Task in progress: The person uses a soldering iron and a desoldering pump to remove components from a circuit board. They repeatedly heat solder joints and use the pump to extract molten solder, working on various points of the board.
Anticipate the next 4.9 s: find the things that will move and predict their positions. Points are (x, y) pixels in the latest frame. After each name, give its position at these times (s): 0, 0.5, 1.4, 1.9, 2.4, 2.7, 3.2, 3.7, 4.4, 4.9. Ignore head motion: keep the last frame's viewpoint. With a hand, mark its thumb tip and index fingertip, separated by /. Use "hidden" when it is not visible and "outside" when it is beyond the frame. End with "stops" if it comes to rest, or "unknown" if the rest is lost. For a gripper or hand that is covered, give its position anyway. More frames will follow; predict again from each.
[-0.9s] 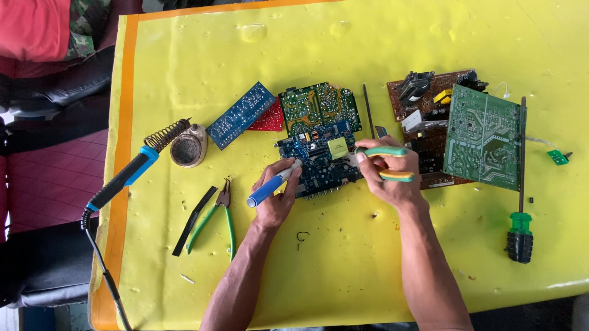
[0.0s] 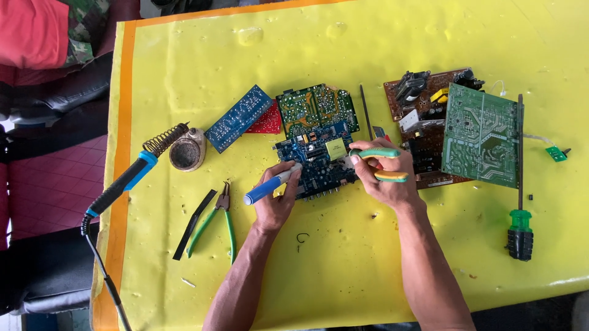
cutting pliers with green and orange handles: (373, 162) (372, 165) (382, 161) (382, 160) (375, 169) (355, 172) (349, 172) (347, 175) stops
right hand: (353, 157)/(351, 146) (354, 159)/(354, 148) (362, 158)/(361, 149) (363, 158)/(361, 149) (355, 163)/(351, 150) (337, 161)/(335, 149) (330, 166)/(327, 156) (330, 166)/(328, 158) stops

